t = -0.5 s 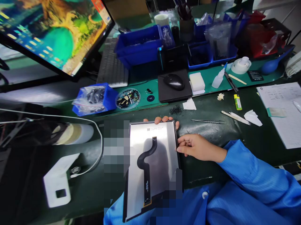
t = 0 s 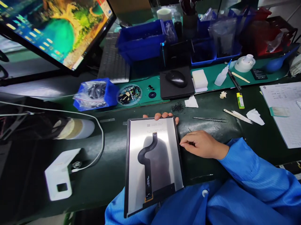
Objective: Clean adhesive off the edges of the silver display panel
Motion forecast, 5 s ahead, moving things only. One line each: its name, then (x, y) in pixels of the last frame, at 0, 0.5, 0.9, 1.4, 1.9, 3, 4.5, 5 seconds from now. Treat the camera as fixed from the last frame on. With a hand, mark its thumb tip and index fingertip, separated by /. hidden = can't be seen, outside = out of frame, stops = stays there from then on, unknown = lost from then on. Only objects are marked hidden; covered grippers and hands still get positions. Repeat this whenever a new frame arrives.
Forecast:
left hand: (145, 115)/(155, 121) (144, 115)/(156, 120) (146, 115)/(156, 120) (147, 114)/(156, 122) (148, 115)/(159, 122) (156, 115)/(167, 125) unknown
right hand: (183, 145)/(181, 149) (183, 147)/(182, 151) (183, 148)/(182, 151) (185, 142)/(186, 146) (175, 153)/(178, 151) (187, 152)/(190, 154) (174, 91)/(178, 92) (196, 98)/(195, 96)

